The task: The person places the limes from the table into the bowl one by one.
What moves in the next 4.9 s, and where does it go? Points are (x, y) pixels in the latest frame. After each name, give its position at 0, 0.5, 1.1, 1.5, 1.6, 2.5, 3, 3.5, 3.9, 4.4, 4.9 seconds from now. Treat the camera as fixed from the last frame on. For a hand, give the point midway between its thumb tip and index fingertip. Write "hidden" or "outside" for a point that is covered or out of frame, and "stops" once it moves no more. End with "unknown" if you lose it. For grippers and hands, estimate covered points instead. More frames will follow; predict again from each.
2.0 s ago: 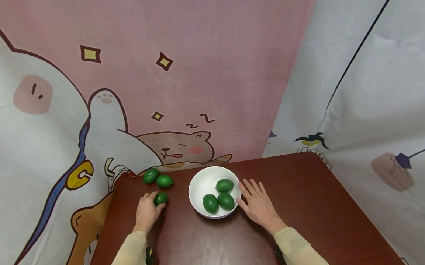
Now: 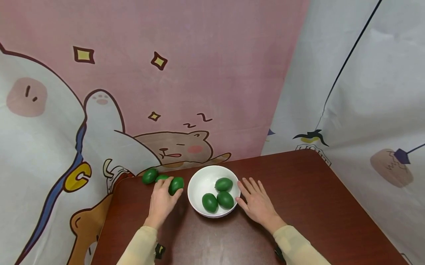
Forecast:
green lime: (176, 185) (182, 183) (186, 183) (191, 183) (192, 183) (201, 187) (204, 187) (206, 187) stops
left hand: (182, 184) (188, 182) (192, 182) (197, 182) (199, 182) (208, 186) (210, 187) stops

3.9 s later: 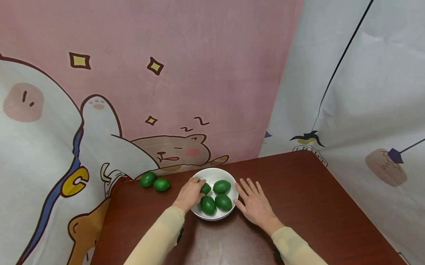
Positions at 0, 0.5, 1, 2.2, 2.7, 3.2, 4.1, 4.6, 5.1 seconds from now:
left hand: (210, 188) (210, 188) (211, 188) (211, 190) (201, 189) (190, 188) (176, 188) (173, 187) (171, 186)

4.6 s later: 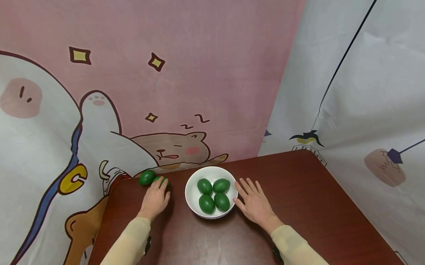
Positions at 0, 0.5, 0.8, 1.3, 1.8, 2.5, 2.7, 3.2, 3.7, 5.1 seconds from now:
green lime: (160, 183) (160, 183) (160, 183) (162, 182) (162, 182) (166, 185) (167, 186) (168, 189) (170, 191) (173, 197)
left hand: (172, 185) (171, 184) (171, 183) (167, 182) (167, 182) (171, 185) (172, 186) (172, 188) (174, 189) (177, 198)

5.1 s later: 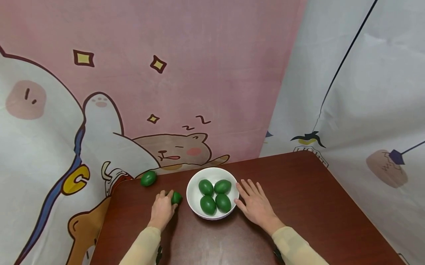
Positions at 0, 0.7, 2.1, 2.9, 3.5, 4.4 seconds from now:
green lime: (175, 197) (175, 199) (174, 190) (181, 187) (187, 187) (195, 190)
left hand: (179, 198) (179, 200) (177, 191) (185, 189) (192, 189) (200, 191)

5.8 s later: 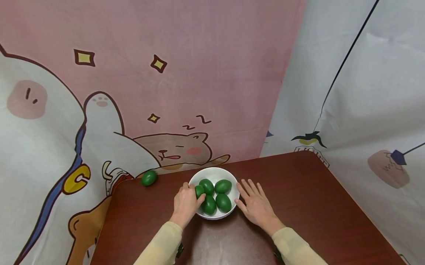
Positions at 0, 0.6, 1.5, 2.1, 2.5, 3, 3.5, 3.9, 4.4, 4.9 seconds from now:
left hand: (203, 192) (202, 192) (189, 189) (180, 190) (173, 192) (165, 190) (159, 185) (156, 183) (154, 182) (155, 180)

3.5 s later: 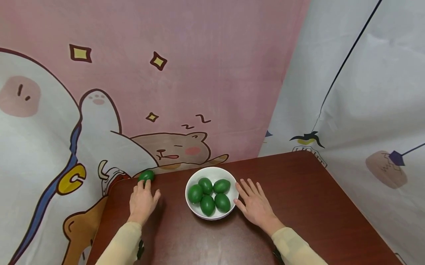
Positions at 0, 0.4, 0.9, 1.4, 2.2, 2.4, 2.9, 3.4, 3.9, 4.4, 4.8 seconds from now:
green lime: (146, 177) (146, 177) (146, 177) (146, 177) (147, 176) (147, 176) (148, 175) (149, 177) (151, 179) (152, 183) (154, 184)
left hand: (157, 185) (154, 183) (152, 182) (152, 180) (153, 176) (154, 176) (155, 177) (155, 177) (156, 180) (158, 182) (159, 184)

